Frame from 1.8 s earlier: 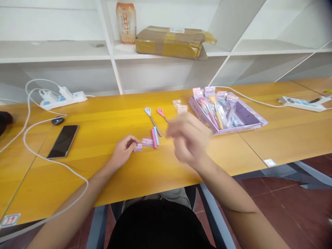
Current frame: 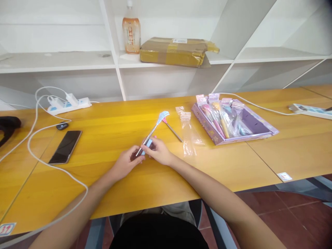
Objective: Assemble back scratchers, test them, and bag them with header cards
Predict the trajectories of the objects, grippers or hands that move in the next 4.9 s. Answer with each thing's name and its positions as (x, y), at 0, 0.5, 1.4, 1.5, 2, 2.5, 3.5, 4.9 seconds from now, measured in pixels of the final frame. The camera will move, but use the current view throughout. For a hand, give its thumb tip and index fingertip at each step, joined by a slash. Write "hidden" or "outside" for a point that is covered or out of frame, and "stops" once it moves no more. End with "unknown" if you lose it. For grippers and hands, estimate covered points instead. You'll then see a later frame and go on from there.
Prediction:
blue claw head on telescopic metal rod: (153, 131) (171, 122) (169, 121) (168, 121) (168, 130) (167, 132) (162, 136) (155, 172)
light blue handle grip: (147, 147) (143, 147) (142, 143) (141, 143) (145, 145) (146, 147) (145, 149) (139, 176)
left hand: (145, 157)/(143, 154) (142, 152)/(142, 152) (136, 148)/(139, 147) (137, 147)/(139, 147) (138, 149)/(141, 149) (140, 152)/(143, 153) (141, 152)/(143, 155) (133, 182)/(141, 175)
right hand: (139, 148)/(144, 147) (160, 125)/(161, 131) (157, 130)/(157, 132) (155, 133)/(155, 134) (188, 110)/(167, 114) (175, 118)/(159, 127) (163, 127)/(150, 137) (168, 170)/(161, 163)

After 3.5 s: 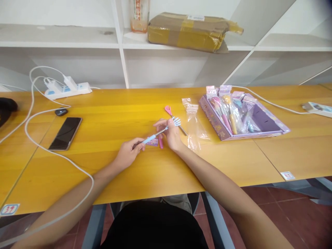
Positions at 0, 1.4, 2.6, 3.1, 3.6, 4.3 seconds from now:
blue claw head on telescopic metal rod: (167, 128) (157, 163) (167, 162) (170, 165) (172, 167) (158, 176)
light blue handle grip: (148, 140) (141, 168) hidden (99, 170) hidden hidden
left hand: (144, 143)/(145, 146) (135, 172)/(143, 165) unknown
right hand: (170, 118)/(155, 128) (172, 162)/(164, 156) (240, 161)/(224, 157) (238, 163)/(231, 154) (243, 164)/(235, 160) (171, 178)/(165, 174)

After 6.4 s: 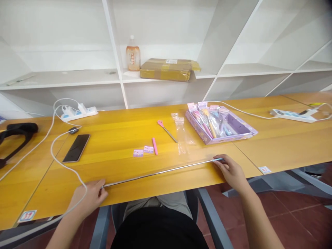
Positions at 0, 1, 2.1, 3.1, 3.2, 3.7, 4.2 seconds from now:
blue claw head on telescopic metal rod: (163, 172) (152, 180) (154, 176) (163, 168) (163, 168) (162, 171) (158, 175)
left hand: (101, 187)/(101, 191) (141, 184)/(140, 185) (139, 180)/(137, 184) (102, 181)/(104, 182) (102, 181)/(104, 183) (124, 185)/(124, 186) (144, 184)/(146, 185)
right hand: (215, 160)/(214, 159) (158, 180)/(156, 179) (161, 175)/(162, 177) (213, 159)/(212, 159) (212, 159)/(212, 159) (192, 164)/(190, 163) (163, 173)/(163, 171)

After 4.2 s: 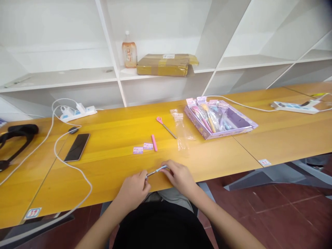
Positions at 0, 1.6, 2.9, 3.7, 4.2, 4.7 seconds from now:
blue claw head on telescopic metal rod: (157, 171) (151, 128) (176, 116) (146, 137) (145, 137) (128, 131)
light blue handle grip: hidden (144, 144) (162, 131) hidden hidden (147, 137)
clear plastic sleeve bag: (181, 131) (157, 138) (128, 138) (122, 130) (131, 133) (121, 130)
left hand: (144, 179)/(146, 181) (149, 146)/(152, 147) (134, 137)/(132, 141) (130, 131)/(129, 133) (133, 132)/(132, 134) (122, 128)/(118, 129)
right hand: (162, 168)/(162, 166) (162, 123)/(164, 125) (168, 120)/(167, 124) (152, 138)/(156, 148) (150, 140)/(156, 148) (155, 142)/(149, 138)

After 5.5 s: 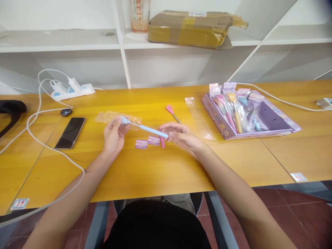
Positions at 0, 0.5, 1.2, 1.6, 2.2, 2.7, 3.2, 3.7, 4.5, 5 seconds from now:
blue claw head on telescopic metal rod: (130, 122) (120, 118) (121, 115) (132, 115) (137, 115) (139, 115) (140, 135) (145, 149) (153, 161) (155, 161)
light blue handle grip: (155, 131) (143, 129) (136, 129) (147, 135) (150, 139) (150, 139) (148, 165) (151, 180) (154, 196) (155, 196)
clear plastic sleeve bag: (119, 120) (125, 123) (129, 124) (135, 123) (140, 121) (141, 123) (144, 147) (148, 167) (154, 183) (155, 183)
purple header card: (154, 141) (154, 141) (154, 141) (154, 141) (154, 141) (154, 141) (154, 141) (154, 140) (152, 132) (153, 133)
left hand: (121, 117)/(120, 119) (142, 129)/(136, 127) (144, 133)/(140, 130) (152, 140)/(150, 137) (153, 144)/(153, 139) (153, 146)/(154, 141) (134, 126)/(134, 124) (139, 128)/(141, 131) (149, 138)/(154, 137) (155, 146)/(158, 140)
right hand: (167, 135)/(161, 129) (156, 138)/(155, 130) (159, 140)/(153, 135) (156, 141)/(156, 141) (153, 141)/(157, 139) (154, 141)/(155, 142) (153, 171)/(154, 169) (154, 143)/(156, 139) (158, 135)/(156, 132) (159, 135)/(156, 131)

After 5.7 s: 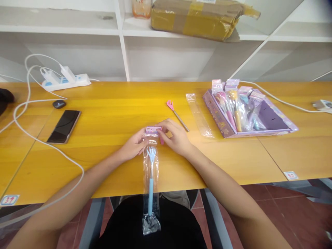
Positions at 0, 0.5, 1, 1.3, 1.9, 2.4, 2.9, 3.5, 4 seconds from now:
blue claw head on telescopic metal rod: (151, 160) (152, 163) (155, 163) (157, 163) (157, 162) (156, 160) (155, 158) (151, 147) (179, 105)
light blue handle grip: (151, 196) (152, 204) (153, 200) (158, 198) (158, 198) (159, 195) (156, 193) (157, 179) (179, 134)
clear plastic sleeve bag: (151, 180) (152, 182) (154, 184) (158, 183) (158, 182) (157, 181) (156, 179) (154, 167) (178, 118)
purple header card: (153, 129) (150, 135) (154, 137) (156, 135) (155, 139) (154, 141) (154, 135) (145, 127) (179, 74)
left hand: (154, 139)/(155, 132) (153, 140)/(154, 131) (155, 146)/(153, 130) (156, 150)/(157, 131) (156, 148)/(159, 134) (155, 145)/(149, 135) (153, 140)/(150, 138) (144, 128)/(140, 130) (131, 120)/(135, 122)
right hand: (159, 131)/(154, 128) (157, 135)/(153, 133) (157, 131)/(156, 129) (159, 127)/(159, 125) (160, 127)/(160, 125) (154, 137)/(153, 134) (152, 138)/(155, 139) (153, 137)/(154, 137) (175, 117)/(175, 120)

